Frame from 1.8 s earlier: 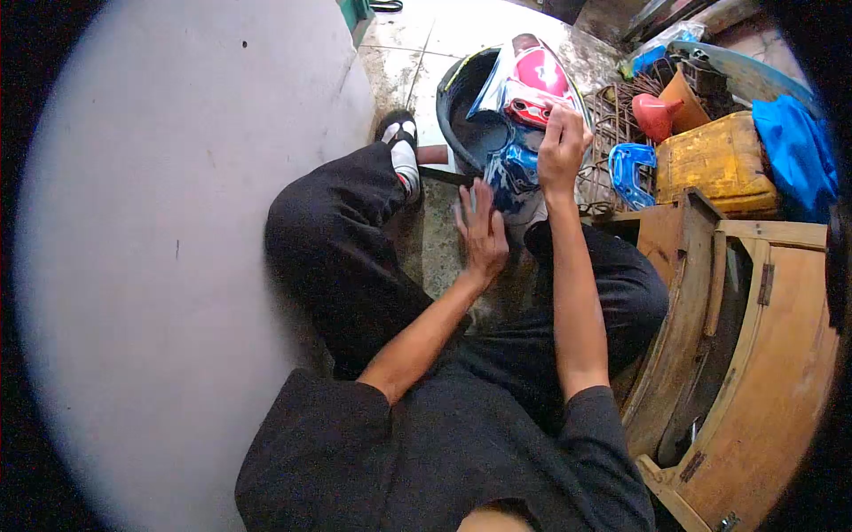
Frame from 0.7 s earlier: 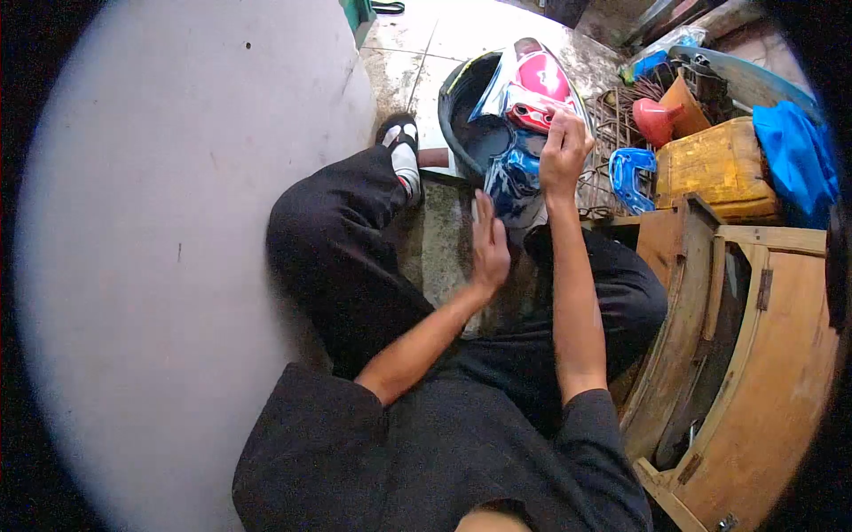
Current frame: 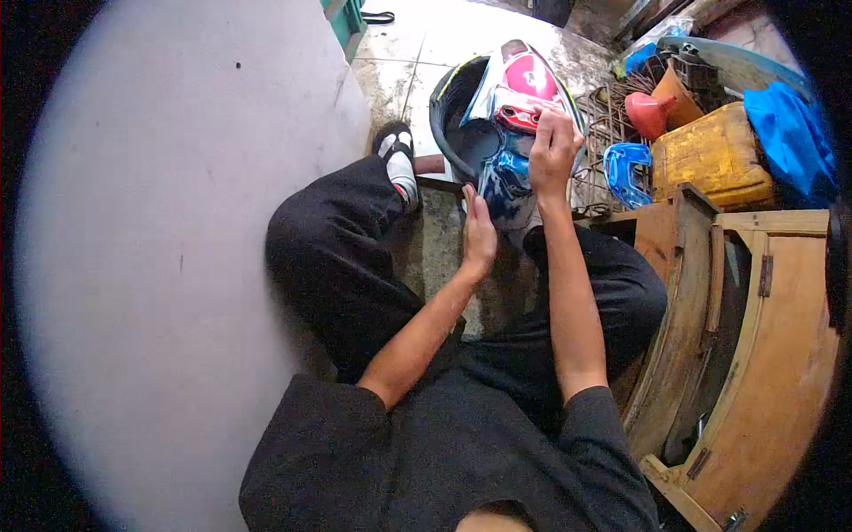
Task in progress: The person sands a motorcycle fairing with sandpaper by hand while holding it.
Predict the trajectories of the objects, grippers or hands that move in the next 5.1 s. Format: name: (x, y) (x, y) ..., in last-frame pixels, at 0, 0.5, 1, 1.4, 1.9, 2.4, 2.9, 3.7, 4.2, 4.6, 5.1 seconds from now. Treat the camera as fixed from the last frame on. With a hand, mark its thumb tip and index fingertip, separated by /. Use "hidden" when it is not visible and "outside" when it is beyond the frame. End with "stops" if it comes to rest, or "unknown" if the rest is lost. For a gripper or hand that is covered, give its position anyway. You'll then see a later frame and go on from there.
small piece of brown sandpaper: (467, 199) (476, 214) (474, 204) (470, 212) (469, 214) (467, 206) (482, 174) stops
left hand: (480, 199)/(469, 185) (499, 213)/(476, 196) (495, 208)/(476, 188) (481, 208)/(470, 197) (481, 207)/(466, 196) (485, 207)/(473, 187) (481, 177)/(480, 169) stops

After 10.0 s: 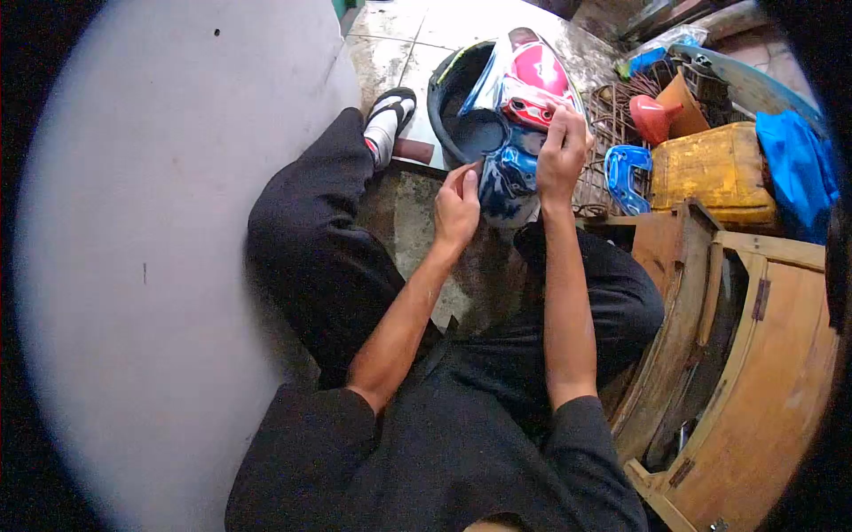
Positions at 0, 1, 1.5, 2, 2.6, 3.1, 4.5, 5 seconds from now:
small piece of brown sandpaper: (475, 169) (479, 168) (477, 162) (481, 167) (498, 165) (484, 164) stops
left hand: (470, 172)/(473, 166) (471, 170)/(478, 164) (475, 168)/(481, 163) (474, 168)/(480, 161) (489, 174)/(491, 159) (479, 169)/(483, 158) (483, 173)/(481, 157) (490, 175)/(492, 158)

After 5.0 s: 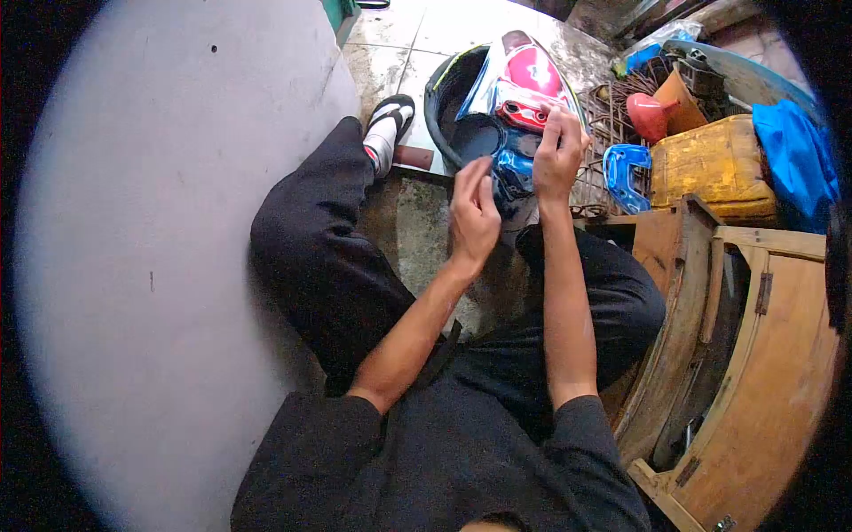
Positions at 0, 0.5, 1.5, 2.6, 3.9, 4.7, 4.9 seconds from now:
left hand: (487, 179)/(489, 162) (492, 185)/(494, 166) (491, 183)/(492, 165) (497, 195)/(491, 170) (496, 190)/(491, 168) (495, 178)/(488, 157) (493, 180)/(487, 159)

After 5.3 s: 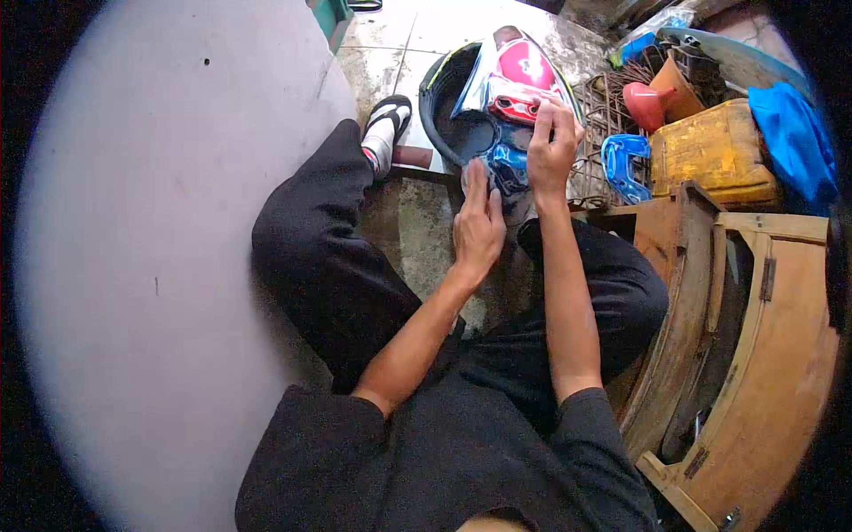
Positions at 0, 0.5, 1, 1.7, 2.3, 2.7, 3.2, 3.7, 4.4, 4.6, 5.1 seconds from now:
small piece of brown sandpaper: (482, 173) (474, 199) (471, 194) (468, 169) stops
left hand: (494, 192)/(477, 162) (485, 200)/(471, 173) (482, 203)/(470, 177) (471, 178)/(470, 162) (470, 176)/(473, 162) stops

